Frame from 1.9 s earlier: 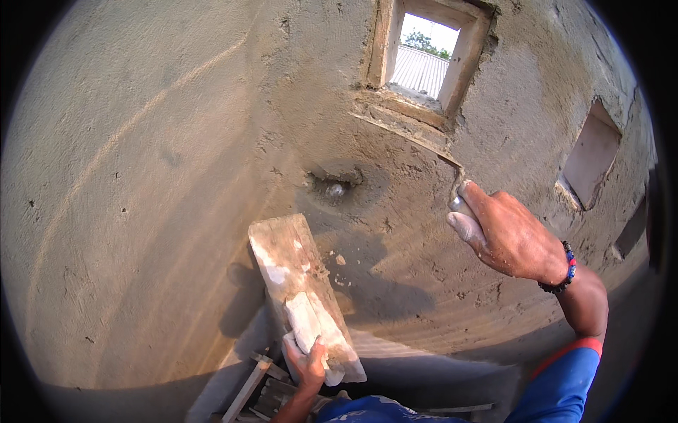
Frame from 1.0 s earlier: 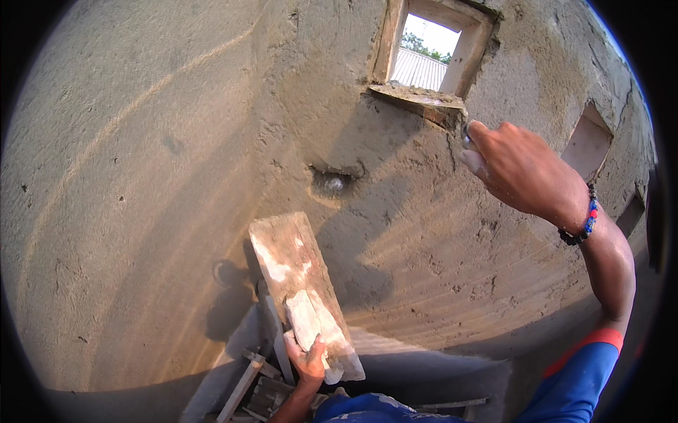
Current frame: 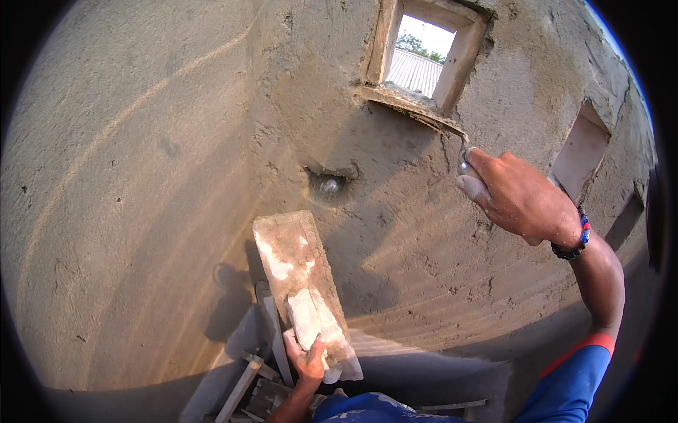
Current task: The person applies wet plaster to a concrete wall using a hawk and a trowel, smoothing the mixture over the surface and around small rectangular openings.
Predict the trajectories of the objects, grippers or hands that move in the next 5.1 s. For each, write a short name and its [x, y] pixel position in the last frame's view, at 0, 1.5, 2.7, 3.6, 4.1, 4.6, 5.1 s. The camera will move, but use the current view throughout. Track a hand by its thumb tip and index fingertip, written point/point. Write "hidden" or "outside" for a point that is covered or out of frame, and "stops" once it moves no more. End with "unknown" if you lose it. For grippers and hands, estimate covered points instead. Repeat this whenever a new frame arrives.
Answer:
wooden plastering hawk: [305, 295] [279, 289] [302, 280] [300, 303] [330, 298] [320, 298] [308, 294]
metal trowel with wooden handle: [429, 115] [418, 277] [394, 334] [518, 203] [509, 87] [488, 80] [486, 79]
left hand: [318, 338]/[306, 330] [304, 340]/[280, 330] [331, 337]/[310, 322] [316, 350]/[290, 334] [338, 343]/[314, 326] [332, 342]/[311, 327] [323, 339]/[302, 324]
right hand: [471, 182]/[484, 177] [400, 336]/[408, 320] [392, 354]/[390, 346] [560, 243]/[560, 216] [565, 84]/[569, 82] [542, 93]/[551, 90] [537, 100]/[552, 101]

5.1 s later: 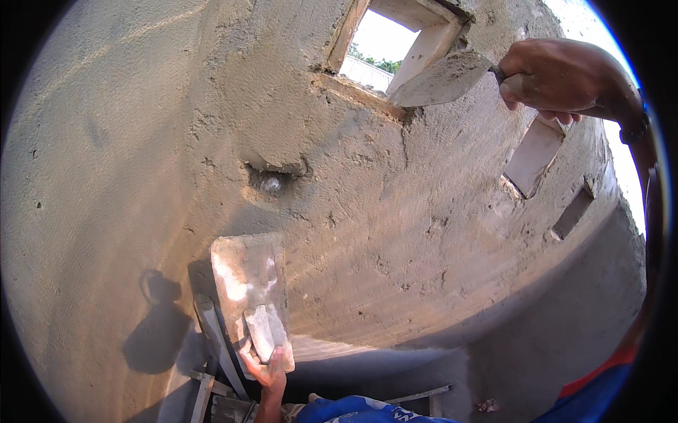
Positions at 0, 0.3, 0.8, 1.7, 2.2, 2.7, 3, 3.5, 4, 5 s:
wooden plastering hawk: [254, 302] [247, 302] [233, 312] [224, 325] [228, 324] [296, 301] [369, 331] [386, 362] [369, 383] [351, 398]
metal trowel with wooden handle: [458, 76] [464, 105] [396, 116] [369, 321] [350, 347] [371, 359] [387, 371] [390, 416] outside outside
left hand: [278, 350]/[253, 336] [269, 351]/[248, 337] [258, 362]/[235, 348] [250, 368]/[224, 357] [247, 361]/[223, 347] [299, 343]/[286, 324] [338, 361]/[337, 339] [372, 372]/[372, 361] [361, 384]/[357, 373] [345, 394]/[340, 384]
right hand: [510, 100]/[521, 102] [492, 146]/[498, 177] [413, 151]/[432, 186] [392, 357]/[394, 346] [366, 375]/[366, 373] [374, 385]/[375, 383] [379, 398]/[383, 396] outside outside outside

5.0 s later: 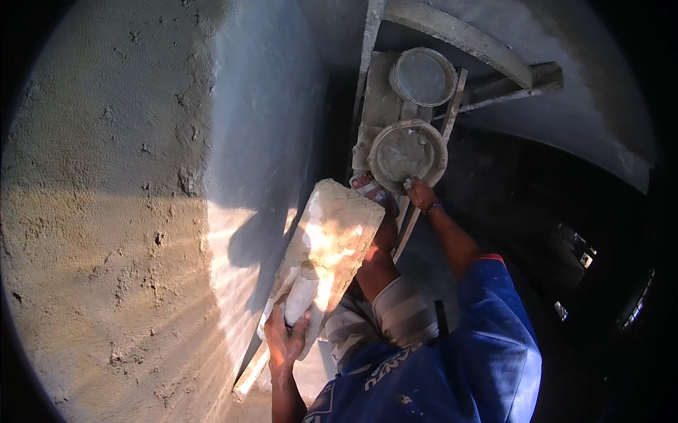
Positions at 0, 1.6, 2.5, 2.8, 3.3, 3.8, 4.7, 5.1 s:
wooden plastering hawk: [322, 266] [331, 167] [393, 226] [419, 266] outside hidden hidden hidden
metal trowel with wooden handle: [404, 169] [429, 169] hidden hidden hidden hidden hidden hidden
left hand: [309, 312]/[289, 297] [318, 171]/[334, 167] [355, 218]/[420, 177] [387, 265]/[472, 192] outside/[578, 322] unknown
right hand: [410, 186]/[413, 182] [450, 223]/[447, 213] unknown

